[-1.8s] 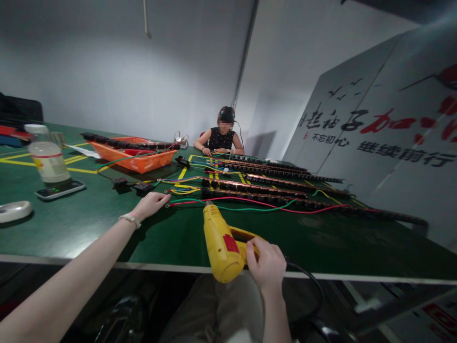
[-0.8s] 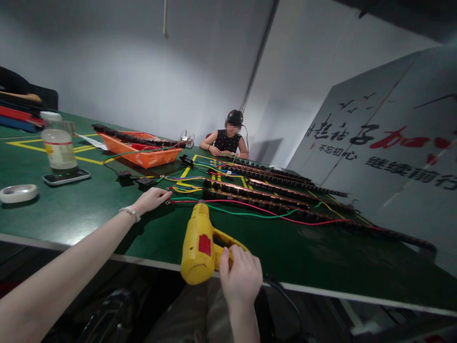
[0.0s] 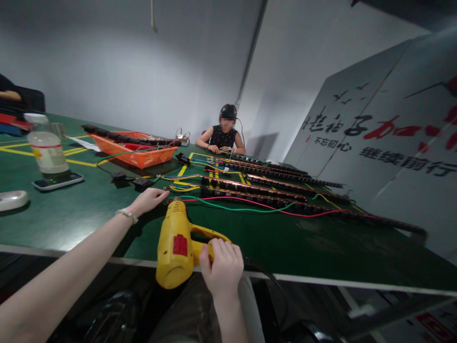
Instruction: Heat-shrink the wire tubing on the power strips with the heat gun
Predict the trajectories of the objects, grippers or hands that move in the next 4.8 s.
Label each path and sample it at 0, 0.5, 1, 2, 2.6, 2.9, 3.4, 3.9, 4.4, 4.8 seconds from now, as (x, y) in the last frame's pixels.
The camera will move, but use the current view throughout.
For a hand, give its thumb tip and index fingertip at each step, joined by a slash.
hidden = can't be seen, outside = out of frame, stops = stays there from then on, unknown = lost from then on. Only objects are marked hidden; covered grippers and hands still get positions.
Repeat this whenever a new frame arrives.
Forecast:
yellow heat gun: (178, 245) (214, 243) (214, 244) (161, 244) (170, 243) (193, 239) (204, 234) (180, 239) (161, 244) (170, 243)
left hand: (170, 194)/(163, 203) (175, 197)/(169, 203) (182, 195)/(184, 195) (168, 188)/(163, 199) (167, 188)/(163, 198) (168, 189)/(163, 201) stops
right hand: (207, 246)/(208, 251) (243, 246)/(240, 251) (244, 247)/(241, 251) (192, 244)/(194, 249) (202, 241)/(200, 247) (222, 239)/(220, 246) (229, 238)/(229, 244) (206, 243)/(209, 248) (182, 263)/(190, 243) (191, 261)/(198, 241)

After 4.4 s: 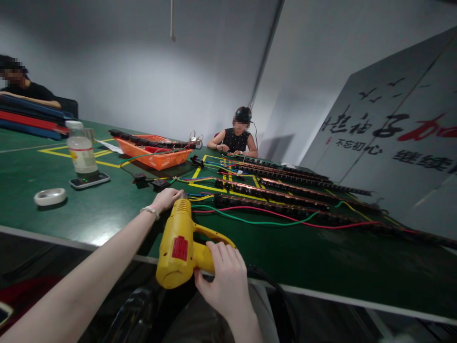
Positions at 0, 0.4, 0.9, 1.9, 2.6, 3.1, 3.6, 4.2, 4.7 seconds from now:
yellow heat gun: (179, 246) (188, 246) (216, 236) (178, 245) (192, 245) (213, 236) (213, 236) (212, 236) (188, 242)
right hand: (199, 267)/(206, 247) (208, 266)/(214, 246) (231, 258)/(240, 243) (192, 267)/(206, 248) (206, 266)/(218, 247) (226, 257)/(238, 243) (224, 257)/(236, 242) (225, 257)/(236, 243) (201, 262)/(214, 244)

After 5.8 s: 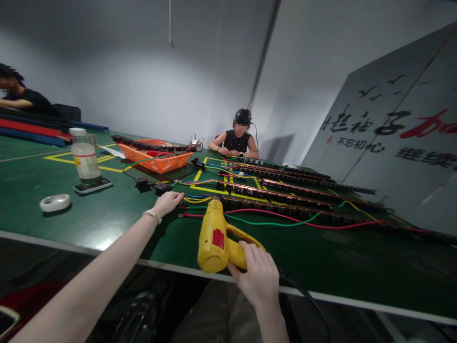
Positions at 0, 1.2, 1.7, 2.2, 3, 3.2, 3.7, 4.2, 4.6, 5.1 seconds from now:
yellow heat gun: (216, 238) (182, 245) (207, 241) (218, 238) (177, 247) (177, 246) (198, 244) (216, 237) stops
left hand: (185, 194)/(179, 206) (184, 194)/(181, 202) (184, 194)/(182, 202) (184, 194)/(182, 202) (183, 195)/(182, 201) (183, 194)/(181, 202) (184, 195)/(182, 202) (184, 195)/(182, 201) (184, 195)/(183, 199) (183, 195)/(185, 195)
right hand: (230, 258)/(240, 244) (194, 267)/(210, 247) (222, 262)/(233, 245) (231, 260)/(243, 245) (192, 267)/(207, 247) (192, 267)/(207, 247) (213, 265)/(225, 247) (229, 258)/(240, 244) stops

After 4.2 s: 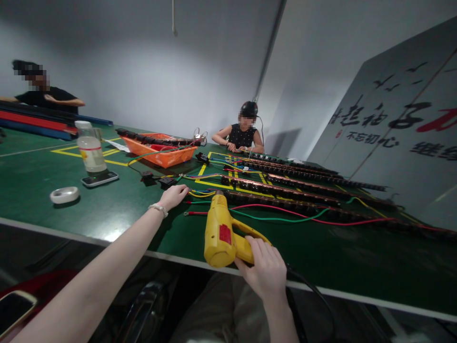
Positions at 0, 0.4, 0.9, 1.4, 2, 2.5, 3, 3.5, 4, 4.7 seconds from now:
yellow heat gun: (222, 232) (223, 231) (224, 231) (221, 229) (200, 225) (196, 224) (212, 224) (214, 228) (196, 224) (202, 227)
left hand: (189, 189)/(187, 196) (189, 189)/(188, 194) (188, 189)/(190, 190) (194, 186)/(195, 187) (197, 182)/(197, 186) stops
right hand: (235, 252)/(246, 238) (236, 252)/(248, 238) (236, 254)/(246, 238) (212, 262)/(230, 216) (181, 257)/(210, 211) (180, 253)/(206, 210) (197, 258)/(222, 214) (235, 247)/(242, 233) (216, 244)/(225, 231) (222, 248)/(232, 234)

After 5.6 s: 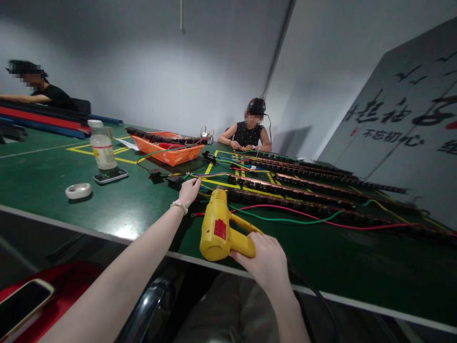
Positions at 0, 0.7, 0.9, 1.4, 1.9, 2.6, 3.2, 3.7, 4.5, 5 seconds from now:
yellow heat gun: (218, 227) (196, 227) (197, 227) (211, 228) (219, 228) (196, 225) (199, 228) (217, 229) (208, 228) (193, 226)
left hand: (201, 179)/(198, 189) (202, 178)/(200, 177) (202, 178)/(200, 177) (201, 179)/(197, 190) (201, 177)/(197, 189) (199, 181)/(197, 190) (201, 179)/(198, 189) (200, 179)/(197, 189) (200, 178)/(198, 190) (200, 178)/(198, 177)
right hand: (232, 249)/(249, 247) (210, 247)/(228, 244) (210, 247)/(229, 243) (224, 248)/(242, 246) (233, 249)/(249, 248) (207, 249)/(228, 247) (212, 251)/(231, 246) (231, 250)/(249, 246) (220, 250)/(239, 247) (205, 248)/(225, 243)

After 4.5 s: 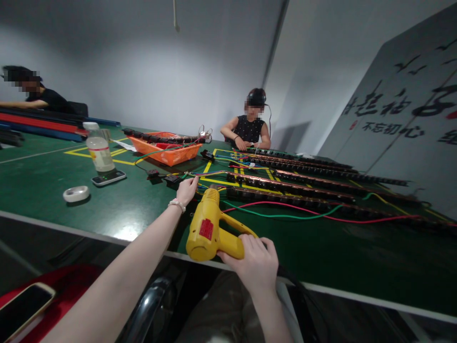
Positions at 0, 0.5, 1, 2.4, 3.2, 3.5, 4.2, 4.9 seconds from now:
yellow heat gun: (207, 227) (192, 225) (204, 227) (193, 225) (209, 226) (220, 226) (220, 226) (191, 225)
left hand: (199, 177)/(197, 189) (199, 177)/(196, 177) (198, 180)/(196, 191) (198, 178)/(196, 189) (200, 178)/(198, 180) (196, 181)/(197, 189) stops
right hand: (220, 248)/(239, 244) (205, 247)/(225, 241) (217, 249)/(236, 242) (205, 247)/(226, 241) (222, 247)/(240, 241) (234, 247)/(252, 244) (234, 248)/(251, 244) (204, 247)/(224, 240)

